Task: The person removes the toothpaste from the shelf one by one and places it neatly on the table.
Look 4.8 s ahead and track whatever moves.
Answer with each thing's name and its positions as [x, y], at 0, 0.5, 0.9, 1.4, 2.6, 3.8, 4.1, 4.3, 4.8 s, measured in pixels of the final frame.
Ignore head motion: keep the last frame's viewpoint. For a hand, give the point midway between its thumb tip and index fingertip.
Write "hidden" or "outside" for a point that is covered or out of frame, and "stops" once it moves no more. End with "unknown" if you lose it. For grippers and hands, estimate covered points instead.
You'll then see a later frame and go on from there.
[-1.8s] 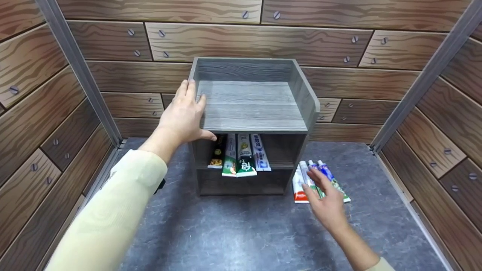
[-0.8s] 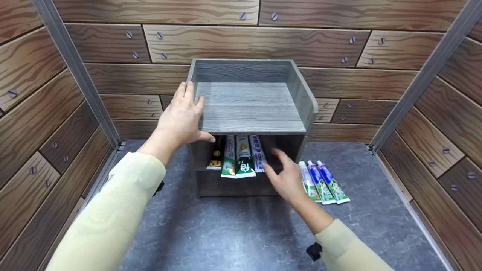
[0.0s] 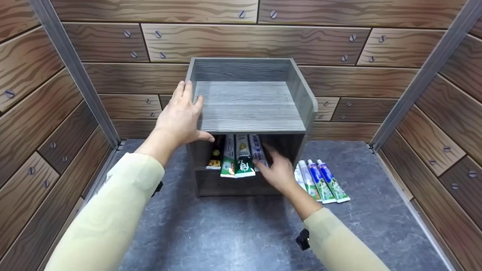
white toothpaste tube with blue lettering: [257, 151] [257, 151] [257, 150] [258, 150] [266, 156] [280, 175] [289, 181] [299, 186] [323, 196]
right hand: [266, 155] [265, 156] [264, 157] [267, 157] [274, 167] [290, 185] [301, 192] [310, 196] [332, 204]

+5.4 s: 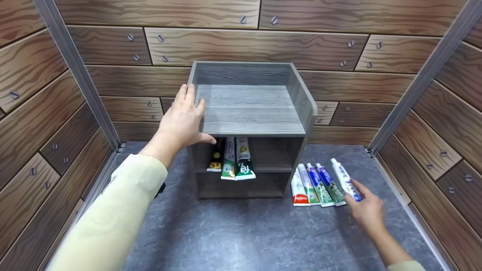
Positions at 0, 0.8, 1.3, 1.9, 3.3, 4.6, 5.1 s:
right hand: [353, 190] [349, 184] [347, 186] [347, 186] [348, 183] [288, 177] [263, 167]

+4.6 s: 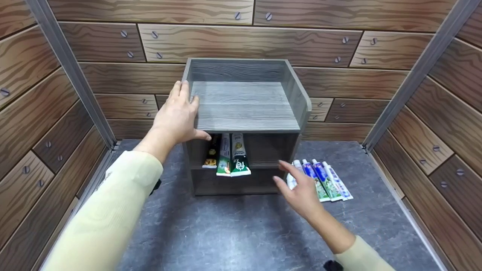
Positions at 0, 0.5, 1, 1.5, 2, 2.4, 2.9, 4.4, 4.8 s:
right hand: [283, 172] [259, 163] [243, 158] [240, 155] [242, 155] [247, 156] [250, 157] [254, 162] [259, 166]

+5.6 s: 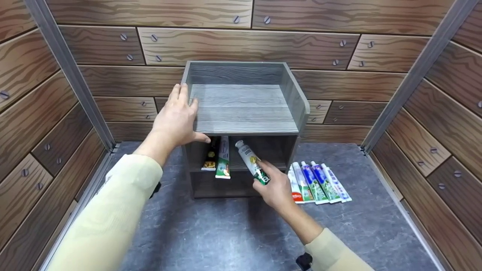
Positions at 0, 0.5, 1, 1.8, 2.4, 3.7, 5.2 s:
white and dark green toothpaste tube: [252, 162] [258, 172] [269, 183] [302, 198] [329, 190] [350, 178] [344, 176]
right hand: [262, 173] [270, 183] [283, 193] [316, 207] [340, 201] [357, 186] [352, 186]

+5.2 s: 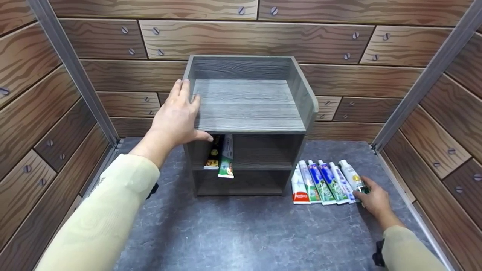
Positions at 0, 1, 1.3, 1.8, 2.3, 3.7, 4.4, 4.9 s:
right hand: [362, 187] [360, 182] [352, 179] [329, 182] [297, 182] [230, 163] [233, 164] [239, 162]

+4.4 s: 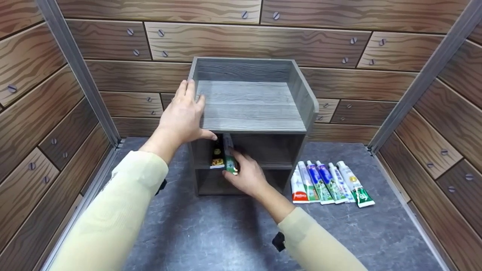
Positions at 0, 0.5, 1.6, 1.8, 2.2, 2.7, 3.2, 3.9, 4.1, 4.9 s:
silver and green toothpaste tube: [230, 154] [231, 152] [230, 152] [230, 152] [234, 154] [243, 158] [258, 165] [288, 176] [297, 180] [343, 180]
right hand: [235, 163] [241, 161] [241, 162] [242, 162] [246, 165] [255, 169] [270, 177] [301, 191] [312, 196] [359, 196]

